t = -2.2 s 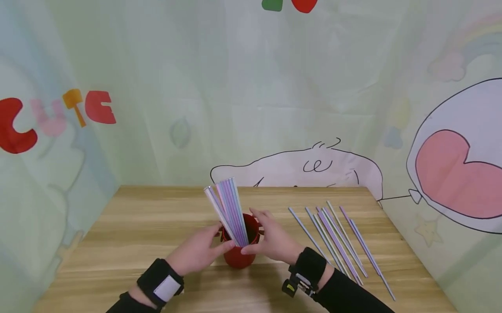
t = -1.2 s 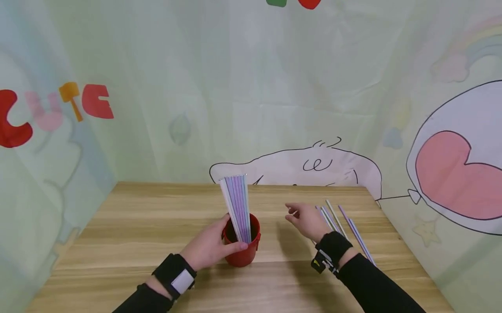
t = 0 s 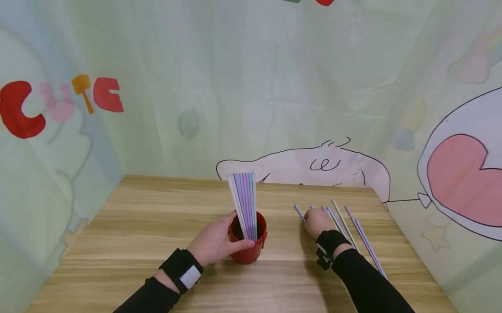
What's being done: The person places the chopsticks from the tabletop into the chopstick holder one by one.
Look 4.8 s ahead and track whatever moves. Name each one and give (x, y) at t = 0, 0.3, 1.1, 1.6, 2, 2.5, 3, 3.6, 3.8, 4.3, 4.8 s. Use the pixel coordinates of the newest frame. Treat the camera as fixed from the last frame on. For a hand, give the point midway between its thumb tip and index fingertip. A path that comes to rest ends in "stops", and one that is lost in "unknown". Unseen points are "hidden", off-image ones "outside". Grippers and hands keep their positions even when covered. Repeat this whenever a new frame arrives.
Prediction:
blue chopstick: (304, 217) (308, 220) (288, 173) (268, 176) (262, 190) (260, 201) (258, 208) stops
right hand: (296, 220) (292, 208) (279, 155) (259, 158) (252, 172) (250, 184) (249, 192) (264, 202) (283, 207) (311, 221) (311, 227)

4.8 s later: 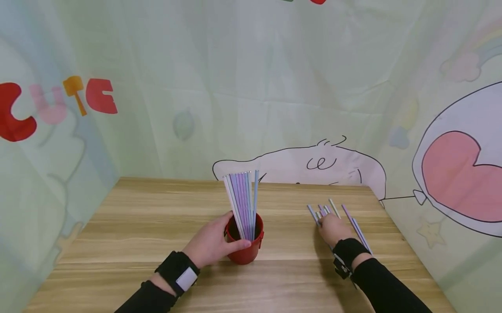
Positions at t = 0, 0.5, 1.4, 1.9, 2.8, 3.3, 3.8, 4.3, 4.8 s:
blue chopstick: (317, 222) (314, 224) (305, 223) (311, 215) (287, 170) (272, 173) (262, 189) (259, 198) (258, 205)
right hand: (308, 226) (304, 226) (296, 223) (296, 199) (279, 159) (263, 161) (254, 175) (251, 187) (250, 196)

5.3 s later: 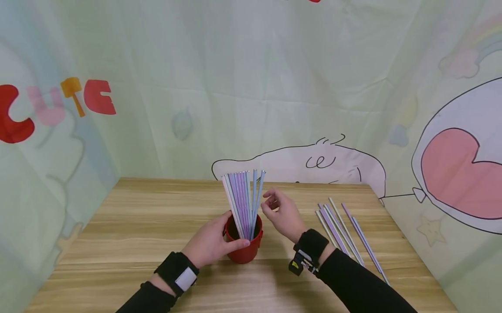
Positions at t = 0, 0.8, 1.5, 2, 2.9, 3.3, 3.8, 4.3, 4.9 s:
pale green chopstick: (332, 240) (332, 240) (321, 227) (315, 229) (310, 226) (303, 211) (290, 190) (278, 172) (266, 184)
right hand: (253, 200) (307, 221) (311, 229) (306, 227) (295, 212) (291, 192) (281, 168) (272, 157) (260, 167)

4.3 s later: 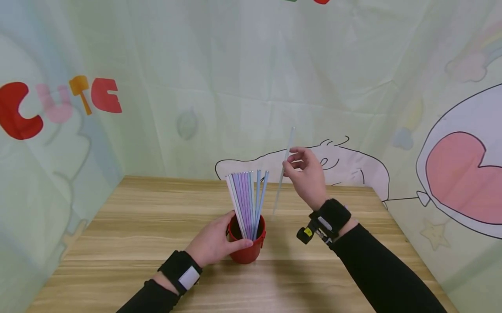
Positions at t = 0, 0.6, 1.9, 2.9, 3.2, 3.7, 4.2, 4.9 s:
pale green chopstick: (283, 172) (270, 184) (264, 206) stops
purple chopstick: hidden hidden (334, 228) (334, 228) (334, 228) (329, 224) (328, 226) (316, 229)
right hand: (276, 157) (264, 167) (257, 194) (300, 211) (315, 222) (320, 228) (315, 228) (304, 227)

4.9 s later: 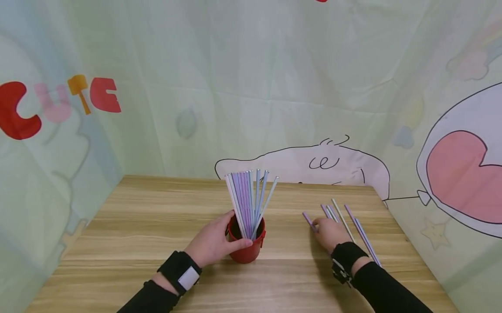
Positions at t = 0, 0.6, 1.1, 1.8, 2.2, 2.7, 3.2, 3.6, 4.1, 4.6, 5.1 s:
purple chopstick: (315, 230) (315, 231) (311, 214) (298, 179) (287, 178) (277, 187) (273, 197) (270, 202) (266, 209) stops
right hand: (304, 227) (300, 218) (299, 193) (292, 163) (283, 162) (274, 170) (268, 182) (264, 191) (262, 200) (270, 210) (308, 217)

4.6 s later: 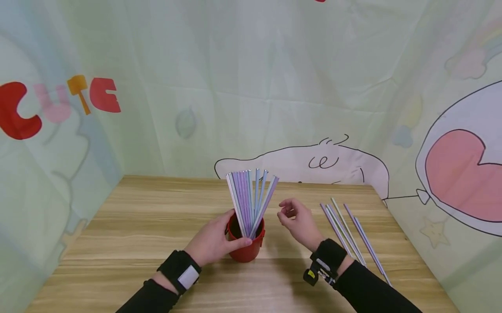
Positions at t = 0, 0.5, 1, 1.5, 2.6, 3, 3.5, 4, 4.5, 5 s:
purple chopstick: (340, 237) (340, 237) (329, 219) (329, 220) (320, 238) (316, 231) (316, 216) (312, 188) (301, 175) (285, 181)
right hand: (269, 209) (308, 217) (319, 222) (318, 223) (303, 226) (302, 217) (304, 197) (305, 174) (295, 163) (282, 167)

